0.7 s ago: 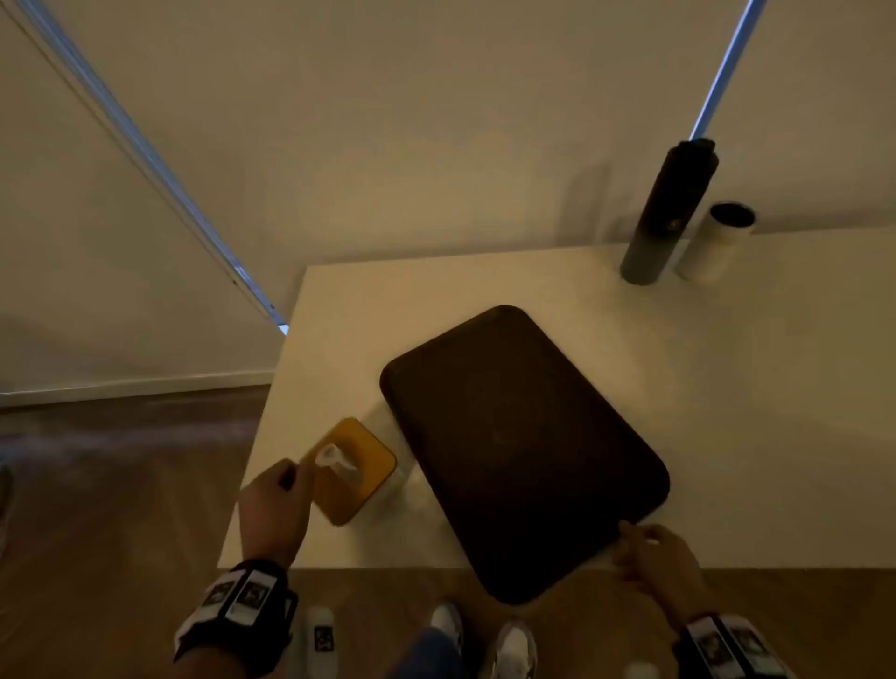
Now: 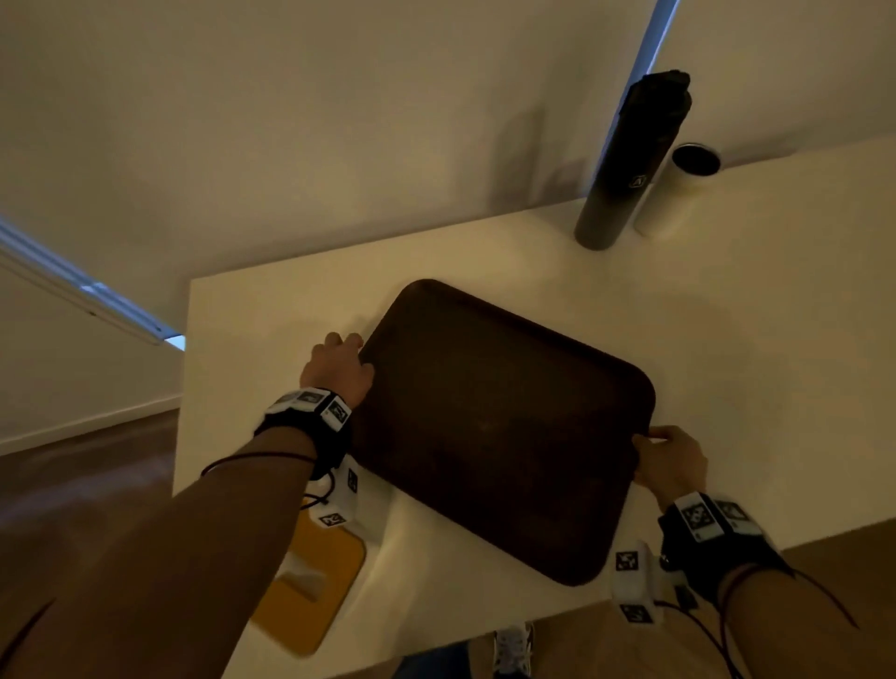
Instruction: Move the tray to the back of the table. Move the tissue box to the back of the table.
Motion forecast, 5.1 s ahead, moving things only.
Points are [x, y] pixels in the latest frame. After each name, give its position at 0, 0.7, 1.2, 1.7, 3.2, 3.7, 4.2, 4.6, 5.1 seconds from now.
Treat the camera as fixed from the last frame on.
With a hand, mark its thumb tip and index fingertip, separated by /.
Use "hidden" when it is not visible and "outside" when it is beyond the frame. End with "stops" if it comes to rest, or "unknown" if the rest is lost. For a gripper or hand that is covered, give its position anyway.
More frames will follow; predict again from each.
dark brown tray: [500, 426] [466, 348] [454, 313] [456, 298] [463, 290] stops
tissue box with orange lid: [305, 581] [305, 581] hidden hidden [313, 559] [287, 494] [224, 317] [225, 286] [217, 284]
left hand: [369, 363]/[358, 344] [334, 346]/[329, 349] [327, 323]/[326, 303] [331, 313]/[327, 288] [242, 542]/[259, 554] [219, 481]/[236, 487] [159, 293]/[175, 308] [167, 267]/[178, 280] [184, 312]/[183, 309]
right hand: [631, 436]/[639, 434] [602, 355]/[602, 349] [583, 302]/[579, 292] [581, 284]/[578, 274] [353, 530]/[349, 509] [315, 471]/[307, 464] [242, 288]/[241, 292] [240, 260]/[241, 266] [238, 251]/[232, 247]

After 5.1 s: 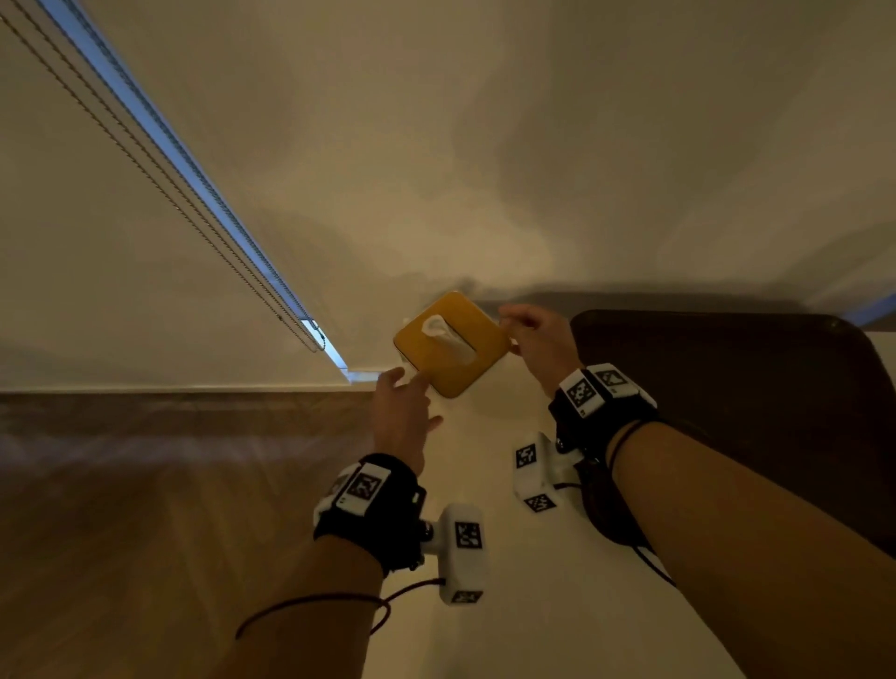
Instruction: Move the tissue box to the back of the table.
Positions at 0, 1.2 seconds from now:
left hand: [424, 379]/[413, 367] [405, 337]/[407, 321]
right hand: [499, 320]/[490, 311] [492, 343]/[490, 337]

